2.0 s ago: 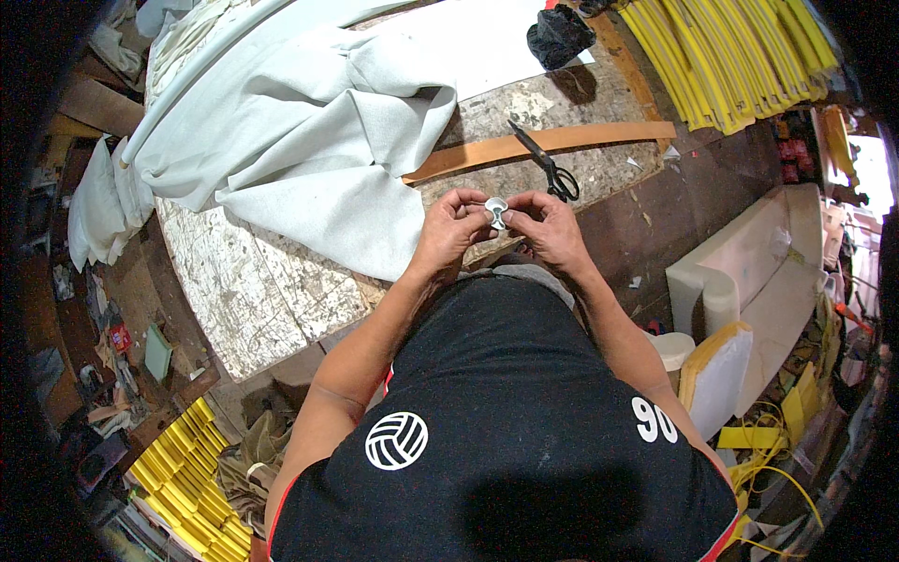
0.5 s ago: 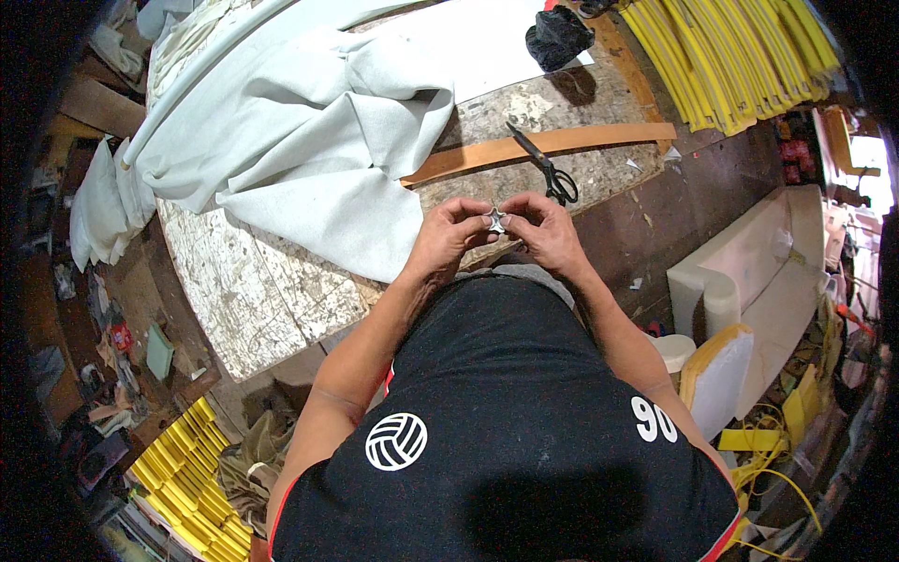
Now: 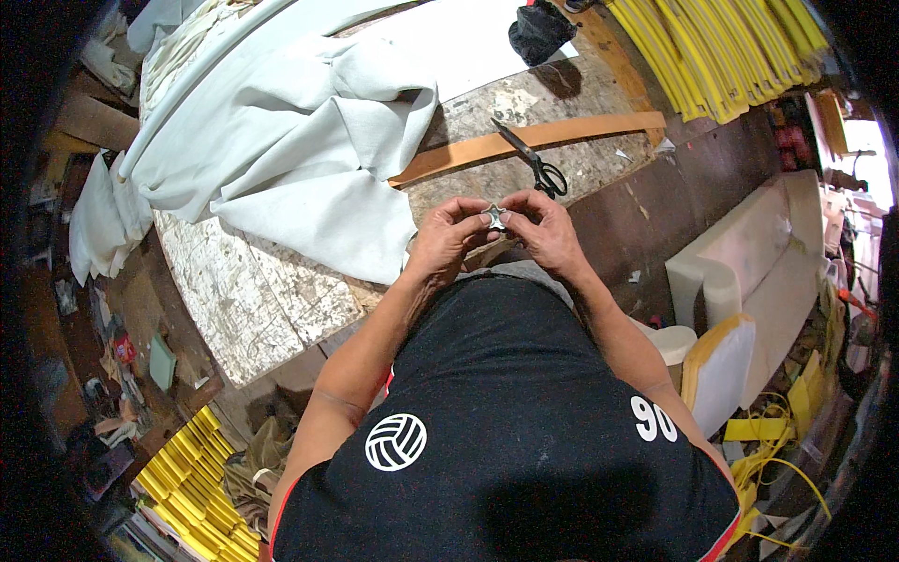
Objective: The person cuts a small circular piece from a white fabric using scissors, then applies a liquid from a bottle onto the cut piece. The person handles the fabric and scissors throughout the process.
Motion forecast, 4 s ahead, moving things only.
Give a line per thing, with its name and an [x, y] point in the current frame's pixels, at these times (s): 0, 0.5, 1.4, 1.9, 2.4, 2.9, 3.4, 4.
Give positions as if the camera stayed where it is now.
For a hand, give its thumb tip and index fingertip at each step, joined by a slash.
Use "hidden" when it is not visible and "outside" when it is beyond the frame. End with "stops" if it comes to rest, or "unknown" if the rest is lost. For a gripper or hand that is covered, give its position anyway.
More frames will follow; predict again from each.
small white fabric circle: [496, 218] [539, 237] [712, 282] [751, 280] [786, 236] [770, 208] [749, 195] [784, 209]
small metal button: [496, 216] [539, 236] hidden hidden hidden hidden hidden hidden
left hand: [487, 216]/[484, 207] [534, 236]/[535, 227] [699, 292]/[709, 284] [739, 288]/[754, 287] [774, 240]/[785, 235] [762, 207]/[768, 200] [744, 197]/[743, 191] [780, 207]/[780, 206]
right hand: [505, 216]/[501, 209] [550, 240]/[548, 232] [714, 297]/[719, 288] [750, 292]/[750, 285] [786, 245]/[790, 238] [769, 221]/[769, 216] [756, 203]/[752, 201] [790, 216]/[787, 214]

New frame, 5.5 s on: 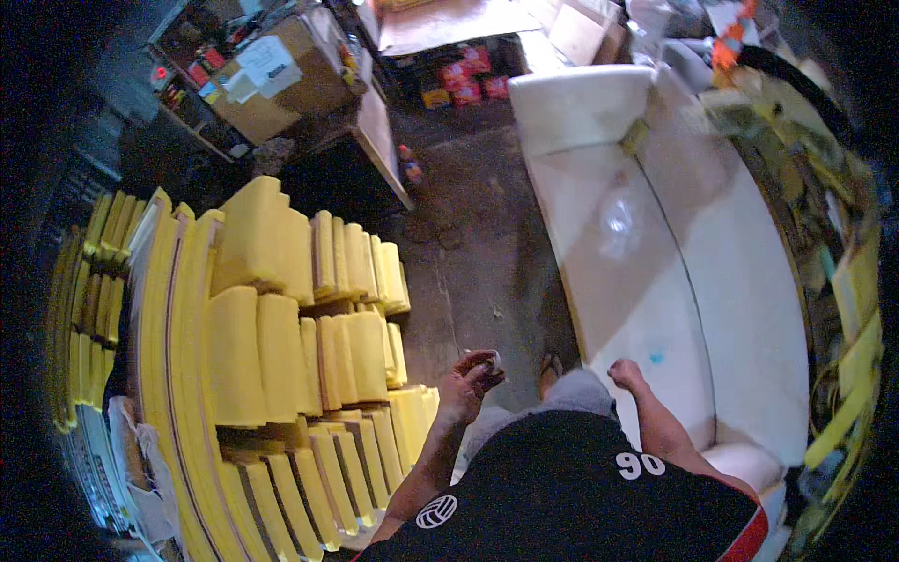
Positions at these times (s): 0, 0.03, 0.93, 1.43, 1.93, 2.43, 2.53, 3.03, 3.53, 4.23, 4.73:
small white fabric circle: [492, 364] [491, 352] [390, 133] [369, 126] [360, 122] [355, 108] [353, 108] [354, 93] [352, 96] [414, 240] [497, 346]
bottle of amber liquid with green cap: [348, 63] [348, 63] [348, 63] [348, 63] [351, 67] [355, 65] [355, 58] [373, 46] [406, 87] [373, 191] [422, 348]
left hand: [484, 364]/[488, 354] [482, 352]/[485, 342] [386, 132]/[389, 130] [365, 127]/[364, 127] [357, 123]/[356, 124] [352, 110]/[351, 111] [350, 109]/[348, 109] [349, 95]/[348, 96] [349, 98]/[345, 103] [417, 238]/[416, 246] [502, 348]/[504, 356]
right hand: [609, 372]/[613, 373] [609, 352]/[612, 353] [514, 185]/[519, 187] [376, 79]/[382, 79] [353, 74]/[359, 69] [358, 74]/[359, 67] [359, 67]/[360, 60] [384, 40]/[374, 51] [404, 90]/[400, 96] [359, 184]/[354, 205] [417, 354]/[426, 366]

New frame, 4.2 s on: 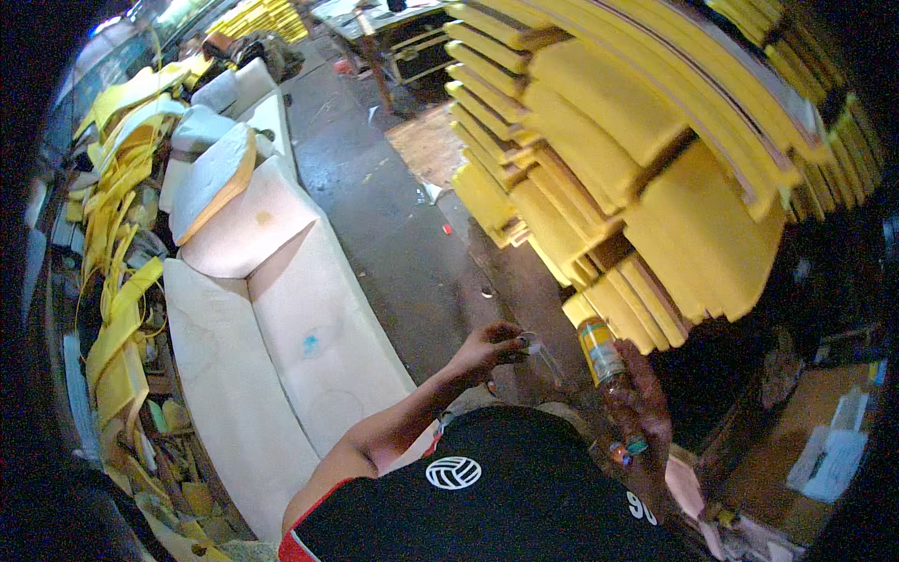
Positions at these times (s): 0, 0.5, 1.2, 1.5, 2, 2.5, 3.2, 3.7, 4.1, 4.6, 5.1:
small white fabric circle: [530, 341] [410, 275] [327, 154] [314, 96] [328, 69] [354, 37] [370, 32] [367, 28] [357, 5] stops
bottle of amber liquid with green cap: [611, 381] [456, 225] [356, 75] [365, 61] [365, 31] [378, 8] [369, 4] outside outside outside outside
left hand: [523, 342]/[526, 337] [402, 274]/[403, 271] [321, 157]/[323, 154] [309, 98]/[312, 97] [323, 69]/[326, 71] [350, 37]/[352, 39] [369, 32]/[371, 32] [365, 27]/[367, 27] [354, 4]/[357, 6] stops
right hand: [634, 379]/[634, 357] [469, 229]/[468, 231] [375, 78]/[372, 90] [382, 66]/[383, 77] [375, 39]/[378, 47] [387, 16]/[399, 21] [377, 11]/[390, 18] outside outside outside outside

